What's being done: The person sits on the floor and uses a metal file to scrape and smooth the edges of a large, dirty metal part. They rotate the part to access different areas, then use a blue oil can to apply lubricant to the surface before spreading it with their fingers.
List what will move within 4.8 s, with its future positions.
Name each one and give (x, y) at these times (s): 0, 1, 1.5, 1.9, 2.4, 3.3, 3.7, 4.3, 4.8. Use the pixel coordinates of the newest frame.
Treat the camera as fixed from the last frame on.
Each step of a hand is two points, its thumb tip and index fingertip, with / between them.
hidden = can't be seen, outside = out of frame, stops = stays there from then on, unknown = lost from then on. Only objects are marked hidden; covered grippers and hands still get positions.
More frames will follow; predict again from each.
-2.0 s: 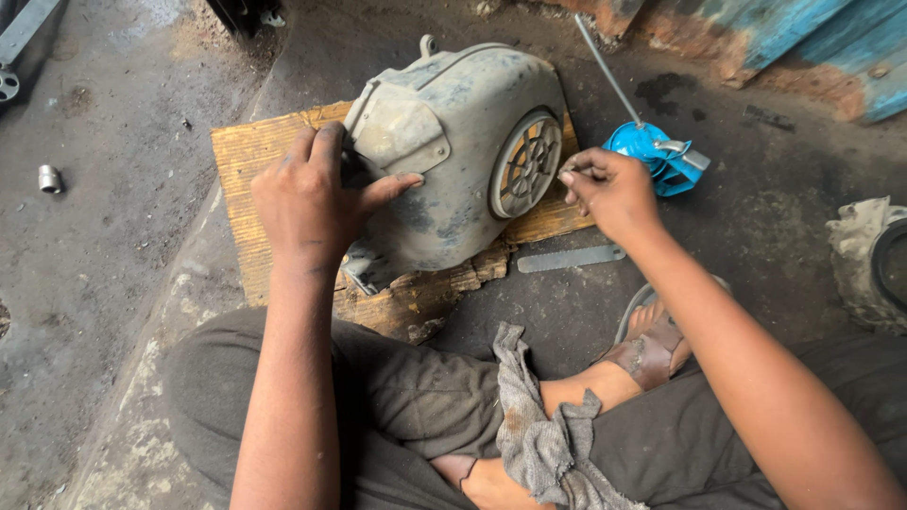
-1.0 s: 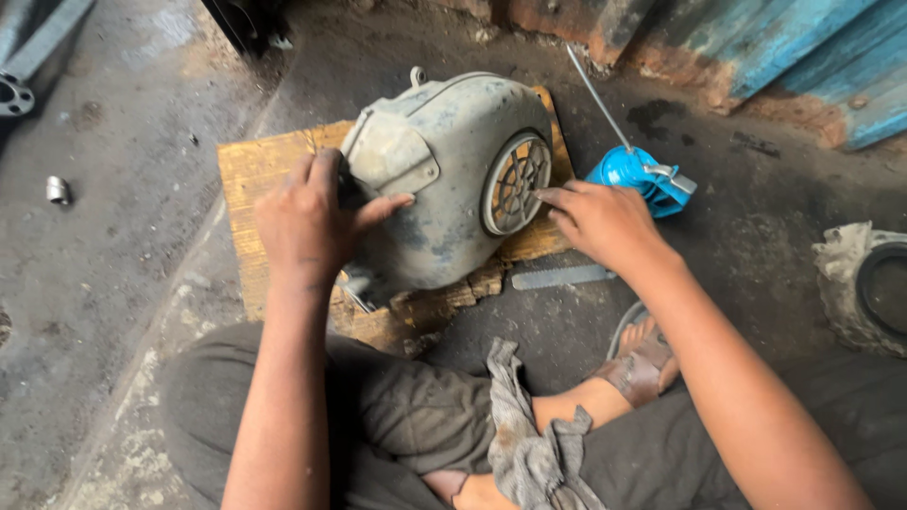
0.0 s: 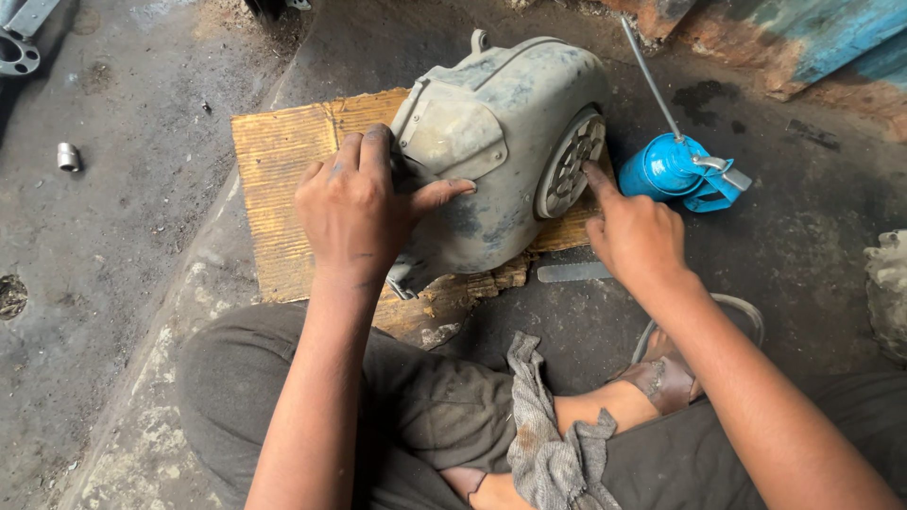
grey engine fan cover with round grille: (493, 162) (509, 163) (491, 157) (482, 161) (473, 156) (448, 152) stops
blue oil can with long spout: (663, 169) (663, 169) (663, 169) (663, 169) (663, 169) (669, 179) (648, 216) (623, 219) (622, 221)
left hand: (468, 191)/(380, 144) (481, 207)/(394, 140) (455, 193)/(373, 133) (438, 184)/(362, 136) (426, 162)/(355, 137) (371, 138)/(350, 176) (441, 171)/(395, 115) (459, 188)/(411, 118) (461, 190)/(413, 119)
right hand: (597, 222)/(591, 163) (601, 198)/(590, 172) (628, 182)/(619, 169) (707, 138)/(693, 146) outside (733, 151)/(721, 166) (718, 147)/(729, 142) (685, 166)/(693, 153) (685, 166)/(694, 159)

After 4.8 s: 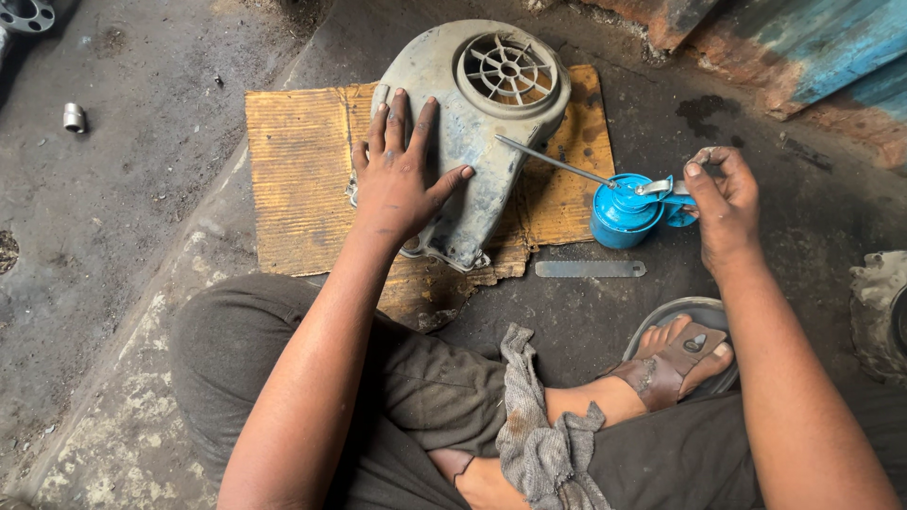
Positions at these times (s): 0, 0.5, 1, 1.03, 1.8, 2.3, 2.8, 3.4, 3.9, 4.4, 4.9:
blue oil can with long spout: (625, 211) (623, 212) (626, 211) (626, 211) (627, 213) (624, 212) (623, 213) (626, 212) (625, 211) (627, 211) (683, 182)
left hand: (470, 173)/(429, 100) (469, 174)/(429, 100) (470, 174)/(429, 100) (470, 174)/(429, 100) (468, 173)/(431, 99) (468, 175)/(428, 102) (469, 176)/(428, 101) (469, 177)/(428, 103) (469, 177)/(428, 102) (465, 173)/(424, 99) (392, 111)/(353, 127)
right hand: (689, 168)/(698, 162) (682, 170)/(693, 163) (681, 170)/(690, 163) (681, 171)/(689, 163) (680, 176)/(672, 151) (677, 175)/(672, 147) (679, 173)/(671, 150) (681, 172)/(679, 143) (680, 171)/(681, 143) (698, 164)/(693, 152) (792, 165)/(771, 169)

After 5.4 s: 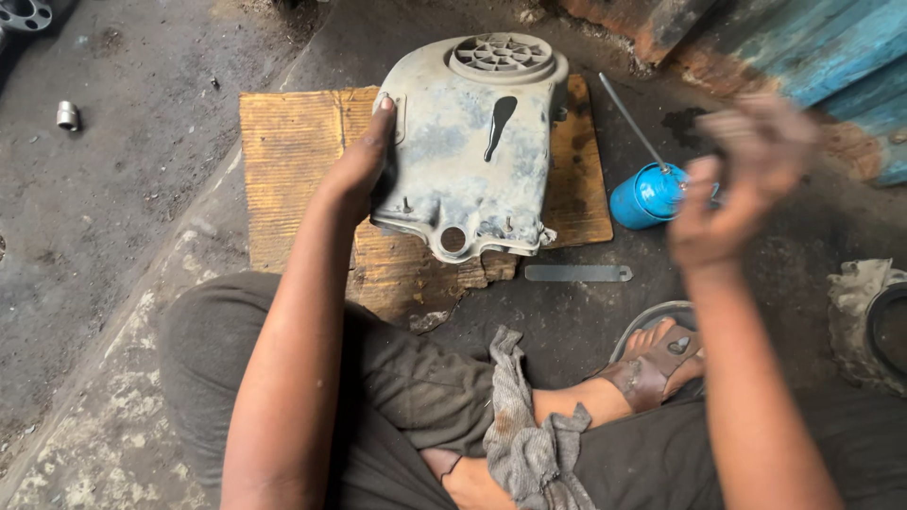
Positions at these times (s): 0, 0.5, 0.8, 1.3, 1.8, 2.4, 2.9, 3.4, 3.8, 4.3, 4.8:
left hand: (390, 99)/(405, 129) (392, 102)/(367, 136) (400, 100)/(373, 135) (396, 100)/(373, 124) (394, 96)/(368, 116) (401, 97)/(373, 108) (401, 97)/(372, 116) (397, 98)/(376, 121) (397, 98)/(374, 119) (398, 97)/(369, 113) (400, 98)/(378, 111)
right hand: (706, 165)/(711, 125) (536, 226)/(505, 179) (530, 222)/(495, 191) (538, 220)/(508, 230) (569, 173)/(529, 136) (585, 156)/(571, 122) (584, 165)/(538, 146) (534, 182)/(517, 140) (518, 208)/(508, 156) (511, 215)/(504, 166) (548, 179)/(540, 140)

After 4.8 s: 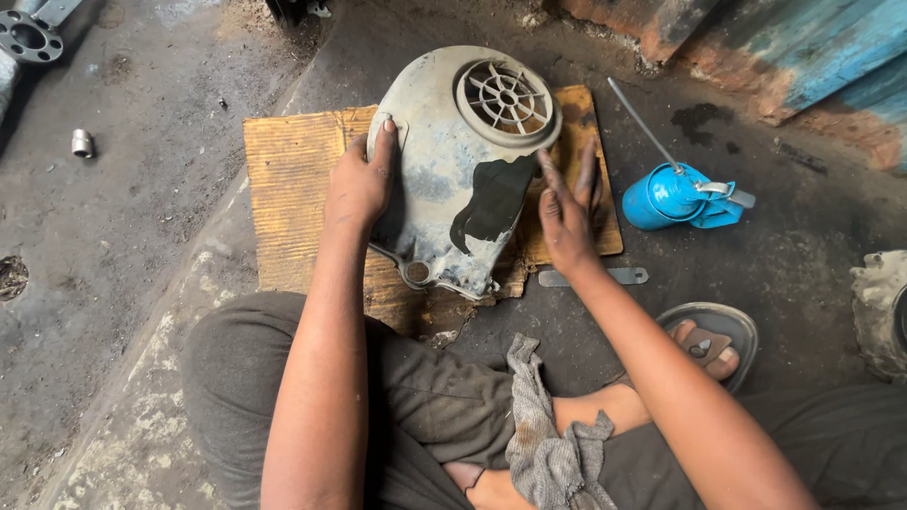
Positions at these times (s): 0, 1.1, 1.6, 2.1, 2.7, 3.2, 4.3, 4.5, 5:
left hand: (389, 122)/(368, 134) (392, 120)/(364, 133) (389, 123)/(369, 139) (382, 129)/(359, 144) (366, 119)/(364, 155) (365, 125)/(364, 153) (368, 133)/(356, 150) stops
right hand: (543, 193)/(533, 154) (495, 198)/(501, 161) (483, 237)/(467, 193) (471, 282)/(456, 248) (522, 260)/(480, 218) (531, 257)/(475, 228) (514, 305)/(465, 271) (513, 297)/(468, 266) (516, 288)/(480, 242)

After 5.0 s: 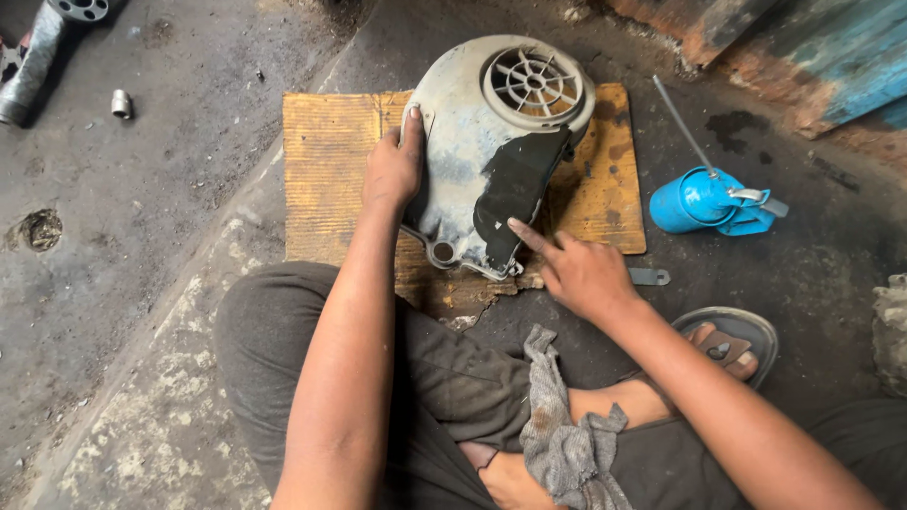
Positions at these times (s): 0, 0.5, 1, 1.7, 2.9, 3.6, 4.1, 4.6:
left hand: (415, 110)/(397, 128) (415, 106)/(396, 123) (415, 103)/(401, 123) (413, 106)/(401, 128) (449, 102)/(407, 134) (436, 104)/(410, 152) (427, 97)/(407, 137) (420, 96)/(442, 115)
right hand: (540, 278)/(510, 228) (540, 292)/(505, 239) (564, 238)/(535, 189) (579, 182)/(573, 122) (563, 217)/(574, 146) (549, 237)/(553, 165) (557, 272)/(514, 231) (733, 170)/(659, 133)

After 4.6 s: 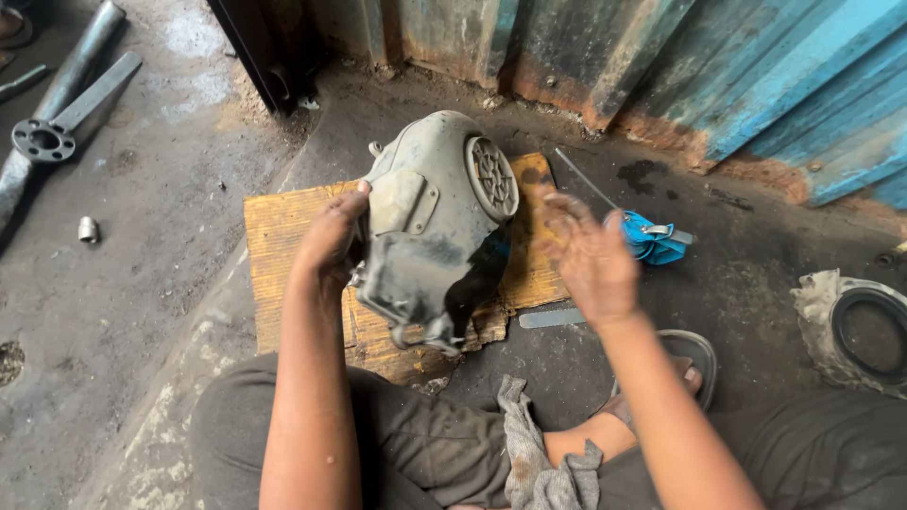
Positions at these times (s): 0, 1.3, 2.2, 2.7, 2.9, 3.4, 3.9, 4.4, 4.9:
grey engine fan cover with round grille: (434, 229) (424, 233) (429, 233) (425, 228) (428, 228) (431, 225) (428, 215) stops
left hand: (361, 191)/(382, 203) (350, 192)/(367, 207) (358, 194)/(372, 209) (349, 191)/(367, 206) (351, 191)/(366, 205) (349, 194)/(370, 205) (346, 203)/(367, 209) (343, 213)/(364, 207) (343, 216)/(367, 206)
right hand: (613, 218)/(556, 196) (464, 291)/(457, 242) (455, 282)/(480, 231) (470, 313)/(456, 266) (467, 327)/(450, 283) (516, 307)/(498, 268) (488, 352)/(491, 283) (490, 344)/(470, 280) (492, 339)/(488, 273)

